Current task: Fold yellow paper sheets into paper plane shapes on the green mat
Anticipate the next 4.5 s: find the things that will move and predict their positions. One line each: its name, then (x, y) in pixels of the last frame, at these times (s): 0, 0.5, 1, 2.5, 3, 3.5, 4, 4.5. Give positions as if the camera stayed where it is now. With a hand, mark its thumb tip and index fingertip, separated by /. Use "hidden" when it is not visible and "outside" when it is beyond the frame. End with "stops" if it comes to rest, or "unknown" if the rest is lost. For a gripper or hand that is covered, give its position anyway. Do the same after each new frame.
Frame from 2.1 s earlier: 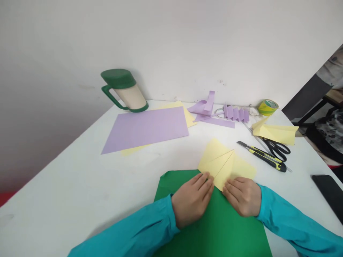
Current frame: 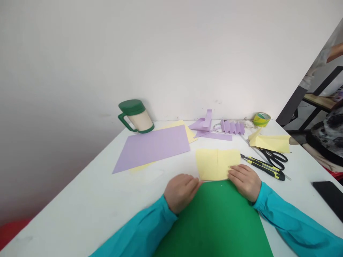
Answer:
small creased yellow paper: (218, 164) (228, 153) (220, 148) stops
large purple paper sheet: (154, 146) (154, 146) (151, 143) (138, 152) (139, 149) (142, 149) (142, 148) (139, 152)
left hand: (200, 181)/(194, 186) (173, 155)/(170, 151) (170, 152)/(170, 154) (162, 154)/(163, 156) (170, 149)/(175, 145) (178, 147)/(180, 149) (175, 145)/(178, 147) (177, 147)/(174, 151)
right hand: (232, 178)/(227, 176) (233, 163)/(228, 162) (231, 159)/(227, 157) (230, 158)/(229, 159) (230, 159)/(228, 160) (230, 159)/(228, 161) (230, 159)/(228, 160) (231, 157)/(228, 157)

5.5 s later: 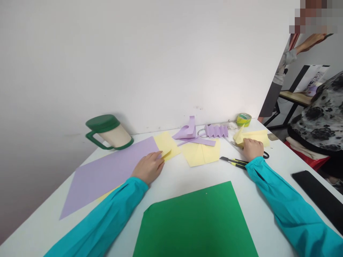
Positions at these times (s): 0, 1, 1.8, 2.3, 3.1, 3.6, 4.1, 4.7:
large purple paper sheet: (110, 171) (109, 171) (109, 171) (109, 171) (109, 171) (109, 171) (103, 174) (89, 182)
yellow paper plane: (253, 136) (209, 148) (208, 144) (246, 137) (254, 138) (261, 140) stops
large yellow paper sheet: (165, 148) (161, 145) (161, 145) (161, 145) (161, 145) (161, 145) (155, 150) (143, 151)
left hand: (164, 162)/(165, 165) (199, 145)/(200, 140) (187, 141)/(185, 139) (196, 155)/(198, 151) (153, 170)/(151, 165) (149, 171)/(155, 167) (152, 167)/(163, 158) (145, 149)/(148, 147)
right hand: (246, 144)/(243, 143) (216, 156)/(219, 147) (235, 136)/(235, 136) (262, 140)/(258, 137) (235, 147)/(240, 141) (237, 142)/(246, 137) (213, 166)/(213, 160) (216, 167)/(213, 165)

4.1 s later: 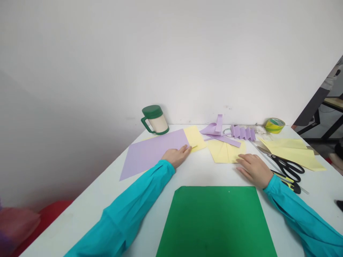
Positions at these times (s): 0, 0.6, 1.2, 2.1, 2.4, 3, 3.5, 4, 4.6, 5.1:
large purple paper sheet: (153, 151) (144, 155) (137, 152) (153, 153) stops
large yellow paper sheet: (194, 140) (186, 139) (183, 136) (195, 200) (217, 199) (214, 200) (217, 197) (218, 207) (216, 207) (215, 205)
left hand: (183, 154)/(192, 148) (180, 137)/(182, 136) (180, 128)/(181, 131) (229, 215)/(234, 207) (193, 231)/(204, 239) (184, 208)/(175, 219) (189, 204)/(185, 183) (218, 249)/(229, 217) (225, 251)/(231, 221) (227, 249)/(231, 224)
right hand: (239, 167)/(238, 160) (241, 168)/(238, 166) (241, 168)/(238, 166) (245, 212)/(234, 204) (257, 221)/(252, 221) (259, 205)/(255, 212) (255, 195)/(263, 206) (256, 196)/(267, 204) (258, 194)/(266, 195) (257, 193)/(266, 196)

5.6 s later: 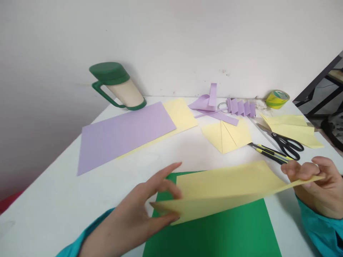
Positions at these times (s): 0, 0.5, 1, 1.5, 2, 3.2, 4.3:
large yellow paper sheet: (228, 191) (218, 211) (230, 192) (228, 189) (239, 191) (240, 182) (237, 182)
right hand: (307, 181)/(317, 162) (294, 176)/(300, 178) (283, 159)/(284, 162) (241, 234)/(227, 212) (250, 199)/(271, 213) (253, 180)/(261, 192) (252, 187)/(266, 196)

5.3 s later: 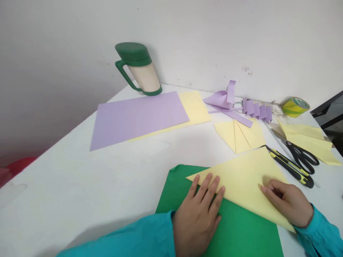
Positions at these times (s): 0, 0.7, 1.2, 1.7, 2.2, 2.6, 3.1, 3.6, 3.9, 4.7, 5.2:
left hand: (222, 214)/(225, 189) (221, 211)/(226, 187) (217, 209)/(225, 187) (224, 215)/(224, 189) (218, 216)/(220, 187) (218, 218)/(219, 185) (218, 213)/(218, 185) (218, 212)/(217, 187) (218, 211)/(217, 186) (217, 215)/(219, 184) (218, 215)/(219, 185)
right hand: (260, 187)/(272, 200) (260, 182)/(252, 173) (263, 169)/(258, 165) (248, 168)/(243, 157) stops

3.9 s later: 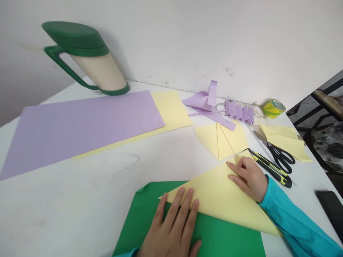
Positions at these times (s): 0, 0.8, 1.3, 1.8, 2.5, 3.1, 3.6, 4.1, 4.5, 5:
left hand: (200, 232)/(199, 201) (199, 236)/(201, 198) (200, 237)/(202, 199) (201, 239)/(202, 199) stops

